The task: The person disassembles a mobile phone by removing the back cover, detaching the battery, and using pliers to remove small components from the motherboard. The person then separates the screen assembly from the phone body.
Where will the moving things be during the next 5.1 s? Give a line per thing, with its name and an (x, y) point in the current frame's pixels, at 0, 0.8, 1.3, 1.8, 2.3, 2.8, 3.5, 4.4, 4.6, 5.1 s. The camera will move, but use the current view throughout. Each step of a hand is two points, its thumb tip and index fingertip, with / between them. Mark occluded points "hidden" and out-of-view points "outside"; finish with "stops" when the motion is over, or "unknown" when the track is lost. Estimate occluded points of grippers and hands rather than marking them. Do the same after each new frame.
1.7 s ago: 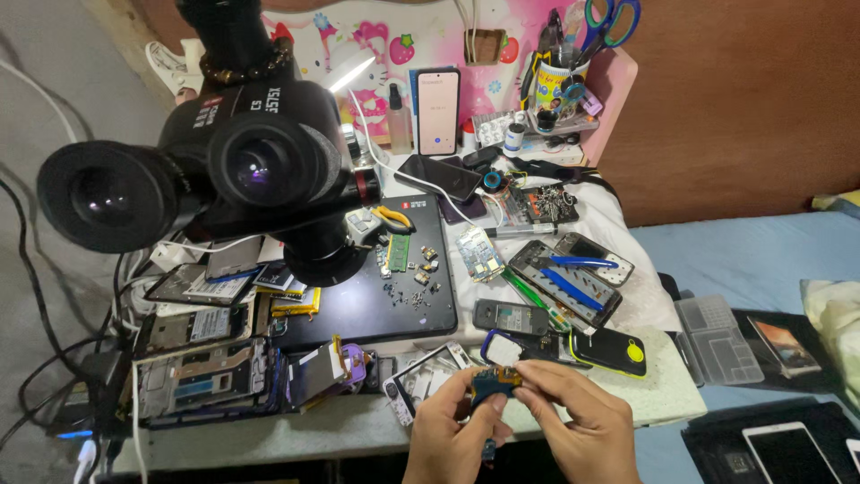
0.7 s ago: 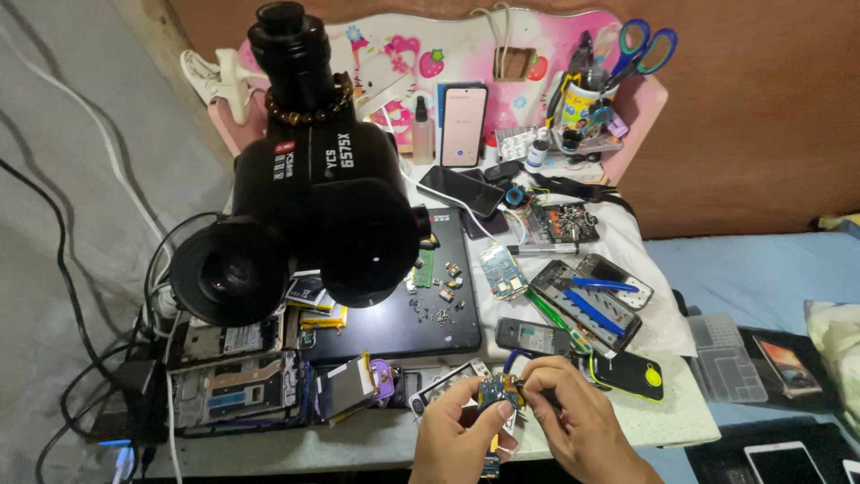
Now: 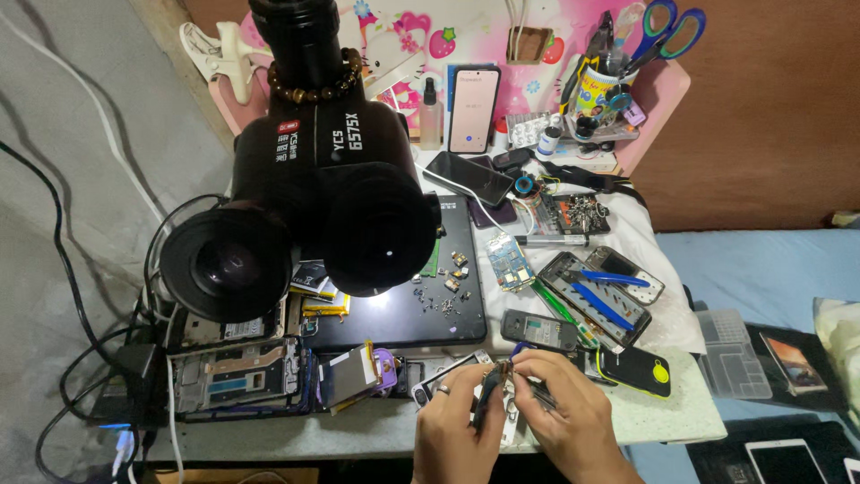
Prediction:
blue phone motherboard: (489, 387) (483, 380) hidden hidden hidden (468, 412) (473, 422) (442, 418) (438, 416) (455, 418)
left hand: (498, 388)/(492, 368) (498, 396)/(474, 345) (492, 413)/(501, 391) (492, 433)/(497, 410) (491, 420)/(490, 414) (487, 400)/(489, 396) (487, 412)/(485, 402) (441, 382)/(450, 394) (434, 375)/(444, 387) (452, 377)/(466, 381)
right hand: (519, 380)/(523, 366) (511, 388)/(505, 379) (510, 399)/(503, 392) (511, 409)/(503, 411) (510, 417)/(509, 412) (505, 406)/(506, 395) (507, 414)/(507, 401) (466, 298)/(470, 292) (464, 287)/(462, 281) (467, 384)/(462, 372)

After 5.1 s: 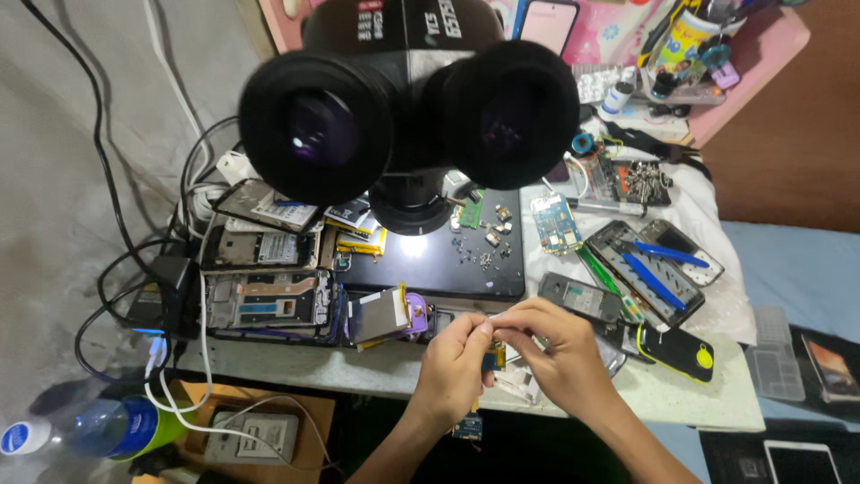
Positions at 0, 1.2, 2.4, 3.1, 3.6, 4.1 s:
blue phone motherboard: (486, 366) (507, 353) (528, 335) (530, 338) (526, 346) (488, 322)
left hand: (486, 326)/(498, 333) (501, 346)/(513, 317) (501, 340)/(495, 304) (500, 339)/(493, 307) (503, 349)/(496, 312) (461, 327)/(453, 314)
right hand: (505, 334)/(500, 322) (545, 341)/(542, 328) (560, 358)/(537, 342) (567, 358)/(536, 342) (548, 372)/(533, 354) (633, 304)/(638, 293)

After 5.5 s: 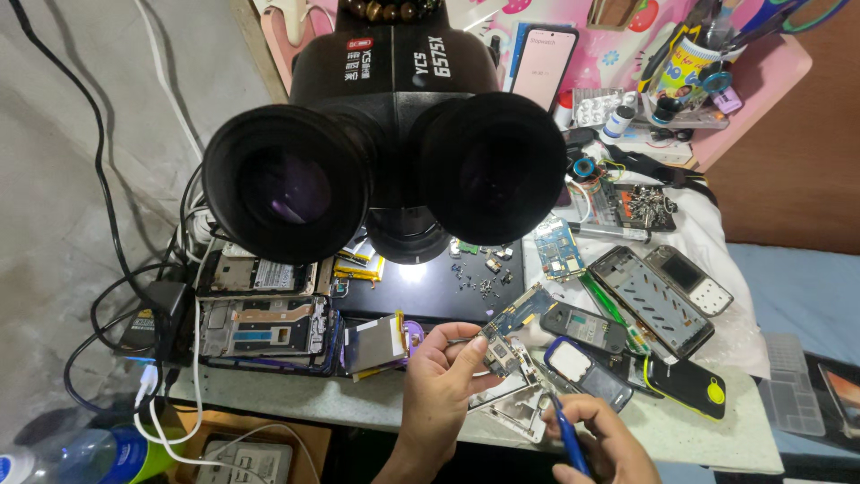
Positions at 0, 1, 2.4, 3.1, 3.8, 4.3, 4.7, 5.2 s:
blue-handled cutting pliers: (567, 433) (549, 439) (553, 421) (572, 423) (574, 407) (562, 412) (557, 411) (554, 409)
left hand: (481, 338)/(483, 333) (477, 344)/(488, 326) (487, 369)/(495, 339) (478, 362)/(487, 338) (476, 346)/(481, 320) stops
right hand: (557, 462)/(562, 418) (551, 446)/(565, 392) (552, 427)/(566, 396) (563, 430)/(584, 389) (572, 421)/(581, 371) (557, 429)/(561, 374) (556, 431)/(558, 373) (556, 422)/(555, 373)

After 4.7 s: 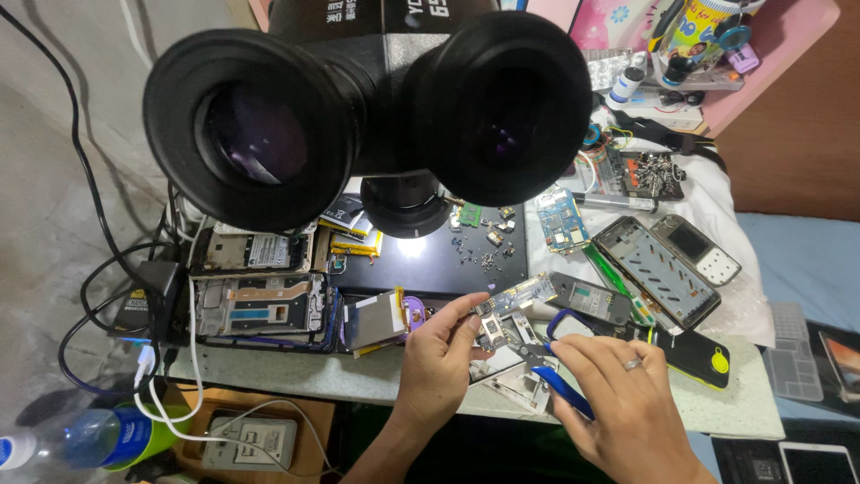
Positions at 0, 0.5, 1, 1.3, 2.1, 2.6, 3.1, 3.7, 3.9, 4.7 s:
blue phone motherboard: (509, 309) (512, 313) (518, 318) (527, 325) (508, 309) (504, 306) (506, 307) (507, 312) (511, 311) (493, 295)
left hand: (478, 318)/(488, 296) (482, 318)/(492, 299) (486, 321)/(498, 303) (494, 324)/(506, 308) (482, 318)/(488, 298) (479, 318)/(485, 299) (480, 324)/(487, 303) (480, 325)/(488, 305) (481, 324)/(488, 305) (472, 321)/(474, 304)

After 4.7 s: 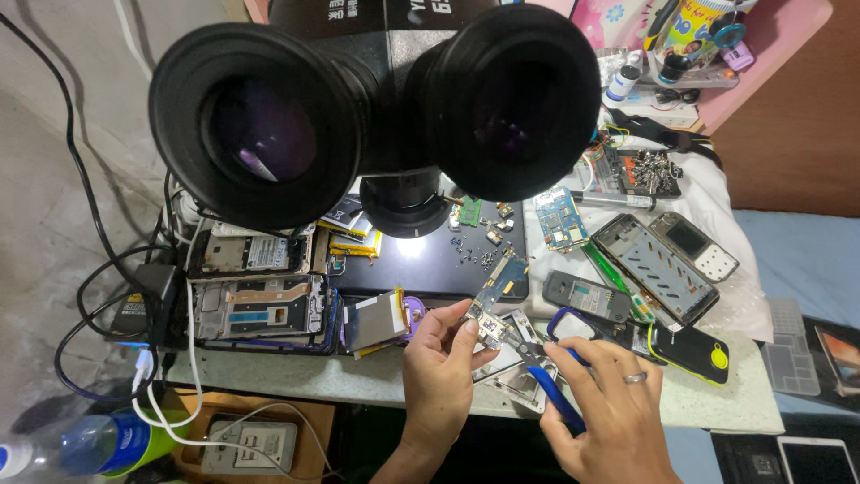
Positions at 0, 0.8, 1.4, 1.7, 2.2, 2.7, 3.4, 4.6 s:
blue phone motherboard: (493, 296) (495, 302) (494, 303) (492, 301) (494, 304) (497, 308) (517, 333) (511, 372)
blue-handled cutting pliers: (551, 387) (556, 391) (552, 390) (553, 382) (555, 382) (558, 393) (559, 391) (561, 298)
left hand: (473, 322)/(474, 305) (474, 324)/(474, 309) (474, 329)/(474, 314) (473, 328)/(473, 313) (474, 327)/(474, 313) (476, 329)/(480, 315) (491, 344)/(495, 325) (474, 357)/(491, 347)
right hand: (549, 406)/(553, 346) (553, 410)/(557, 345) (548, 403)/(552, 346) (546, 393)/(551, 346) (546, 391)/(549, 352) (548, 397)/(556, 360) (546, 389)/(556, 354) (538, 315)/(544, 293)

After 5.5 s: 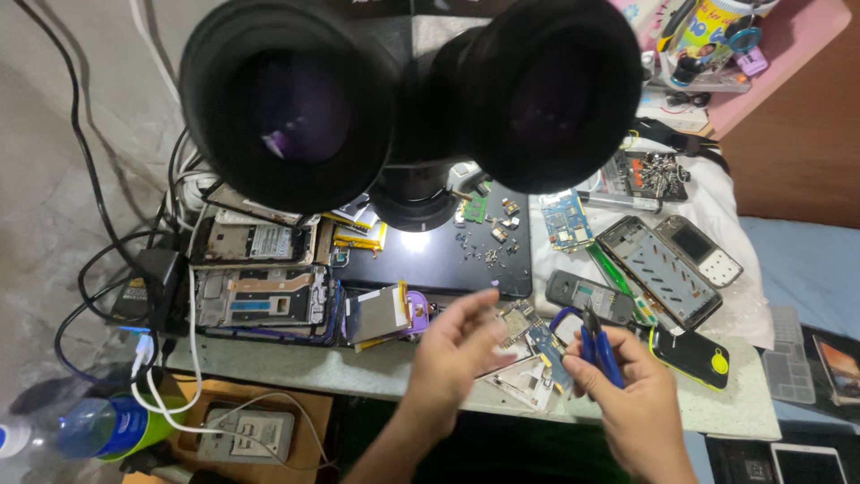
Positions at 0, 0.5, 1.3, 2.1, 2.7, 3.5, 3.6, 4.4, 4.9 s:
blue phone motherboard: (537, 342) (528, 352) (533, 352) (533, 361) (540, 372) (531, 357) (532, 357) (531, 350) (514, 315)
blue-handled cutting pliers: (598, 350) (596, 378) (582, 383) (577, 385) (576, 389) (576, 396) (576, 396) (606, 360) (559, 400)
left hand: (499, 324)/(500, 296) (506, 342)/(502, 305) (516, 350)/(510, 310) (513, 354)/(512, 317) (517, 363)/(518, 325) (509, 358)/(504, 320) (509, 359)/(505, 321) (511, 350)/(510, 340) (486, 331)/(483, 306)
right hand: (569, 364)/(577, 344) (574, 381)/(596, 373) (578, 396)/(589, 350) (569, 392)/(583, 363) (569, 395)/(582, 368) (554, 410)/(571, 369) (556, 412)/(570, 371) (591, 372)/(607, 340) (557, 412)/(565, 359)

